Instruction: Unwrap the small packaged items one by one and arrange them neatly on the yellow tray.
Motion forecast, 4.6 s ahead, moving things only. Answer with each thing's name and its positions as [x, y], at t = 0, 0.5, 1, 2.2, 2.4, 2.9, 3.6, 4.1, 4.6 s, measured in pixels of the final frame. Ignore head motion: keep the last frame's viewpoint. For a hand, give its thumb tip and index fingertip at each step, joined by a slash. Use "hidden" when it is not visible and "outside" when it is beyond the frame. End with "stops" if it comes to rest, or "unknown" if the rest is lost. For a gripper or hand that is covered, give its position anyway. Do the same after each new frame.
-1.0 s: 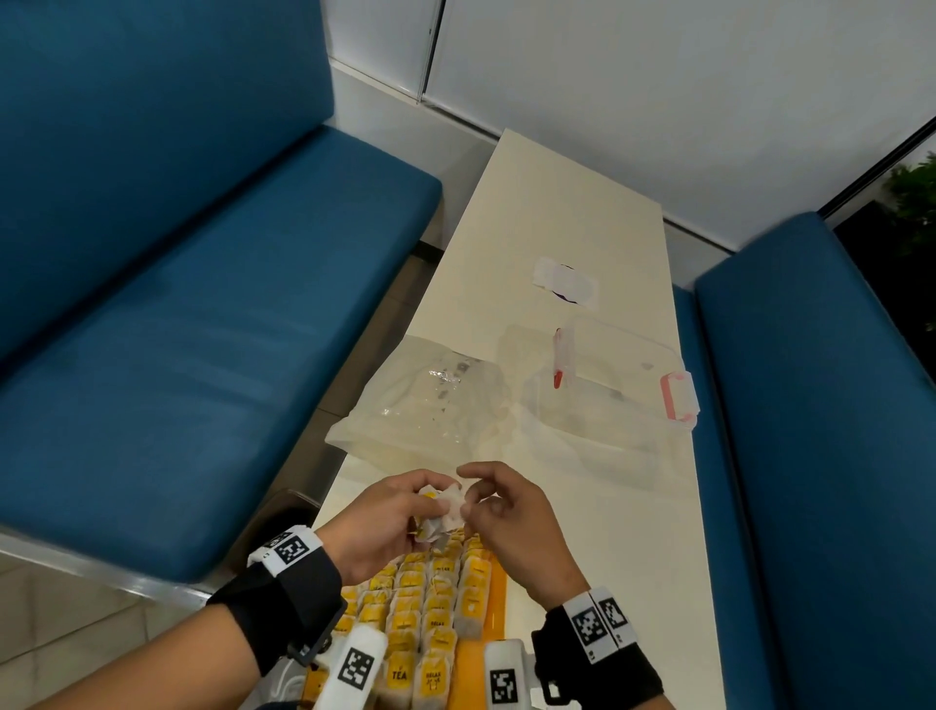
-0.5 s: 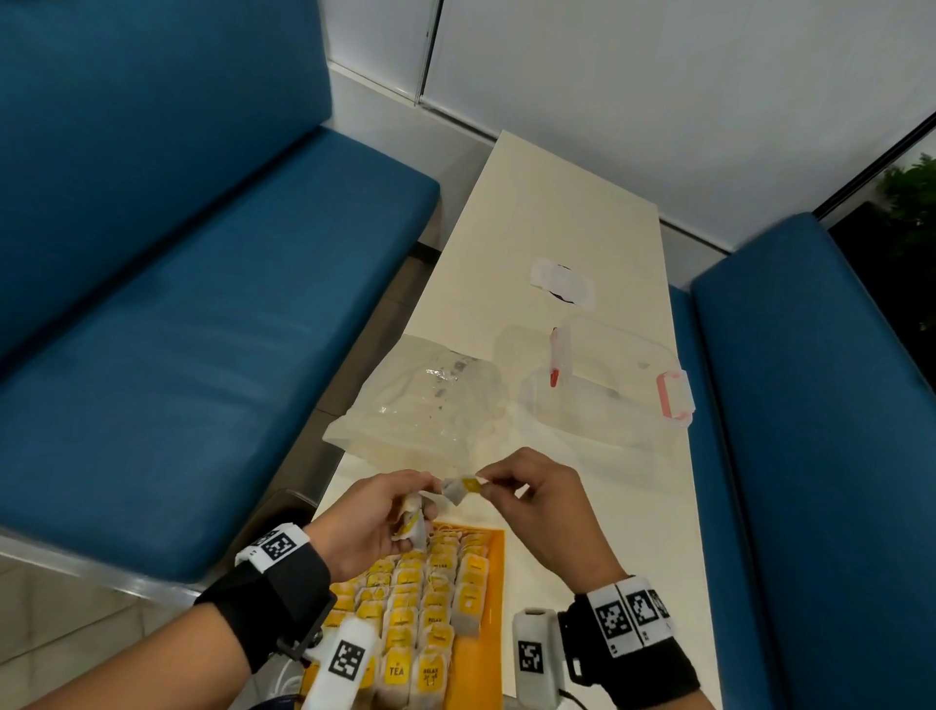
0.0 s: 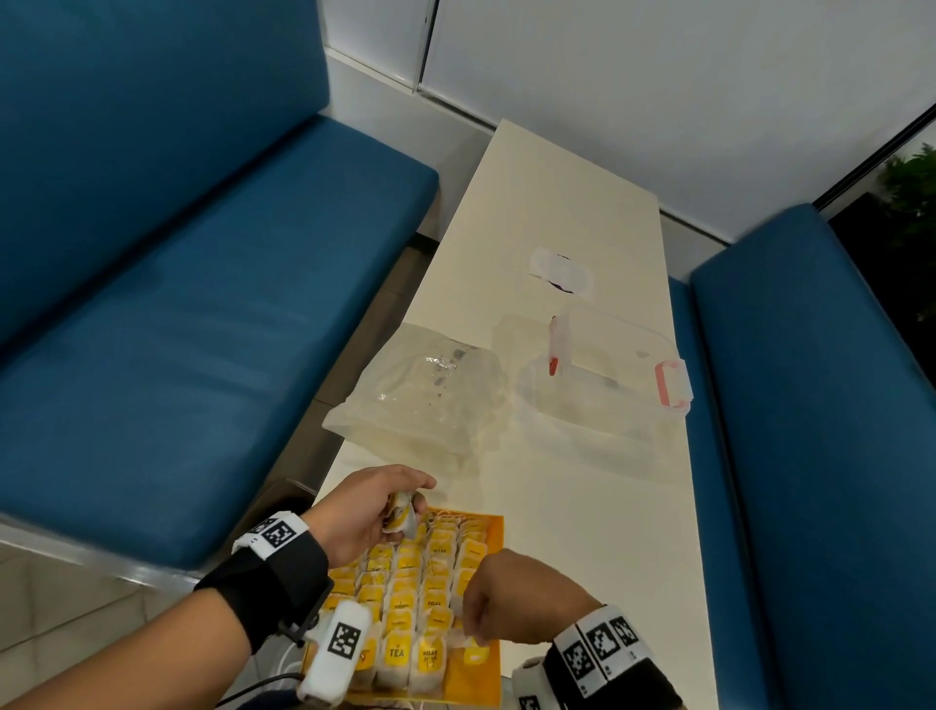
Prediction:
white tea bag with yellow tag: [468, 646] [464, 610] [469, 604] [469, 604] [469, 604] [469, 604] hidden hidden hidden
white tea bag with yellow tag: hidden hidden [422, 504] [452, 496] [456, 504] [473, 519] [466, 617] stops
white tea bag with yellow tag: hidden hidden [401, 496] [422, 499] [421, 497] [416, 489] [412, 503] [410, 513] [423, 521]
left hand: [420, 478]/[434, 487] [416, 474]/[432, 484] [420, 479]/[440, 473] [467, 518]/[467, 486] [460, 509]/[460, 499] [444, 493]/[451, 483] [433, 489]/[441, 480] [417, 448]/[440, 485] [426, 445]/[447, 500]
right hand: [482, 621]/[468, 622] [479, 572]/[466, 571] [483, 536]/[474, 517] [474, 493]/[463, 476] [463, 495]/[463, 470] [477, 517]/[474, 515] [477, 590]/[470, 586] [464, 551]/[469, 523] [421, 524]/[403, 499]

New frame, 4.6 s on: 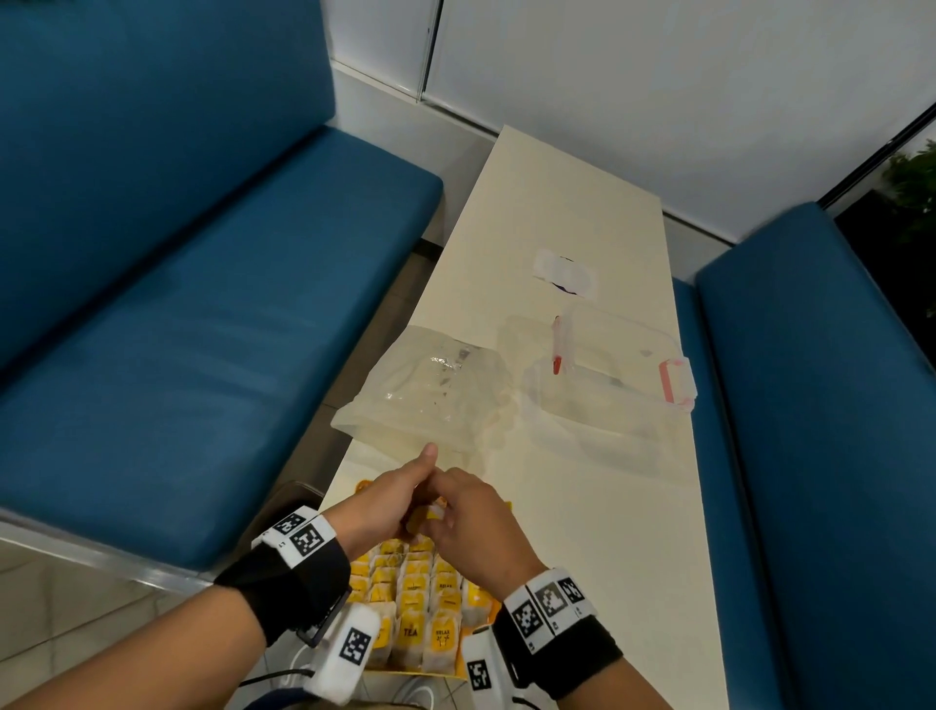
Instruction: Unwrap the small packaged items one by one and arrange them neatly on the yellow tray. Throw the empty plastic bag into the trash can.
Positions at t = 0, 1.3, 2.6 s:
yellow tray of tea bags: [430, 581] [430, 581] [496, 567]
white tea bag with yellow tag: [430, 515] [474, 649] [541, 622]
left hand: [432, 441]/[453, 495] [421, 499]/[424, 479] [438, 504]/[443, 482]
right hand: [428, 518]/[410, 493] [488, 638]/[476, 629] [572, 561]/[577, 550]

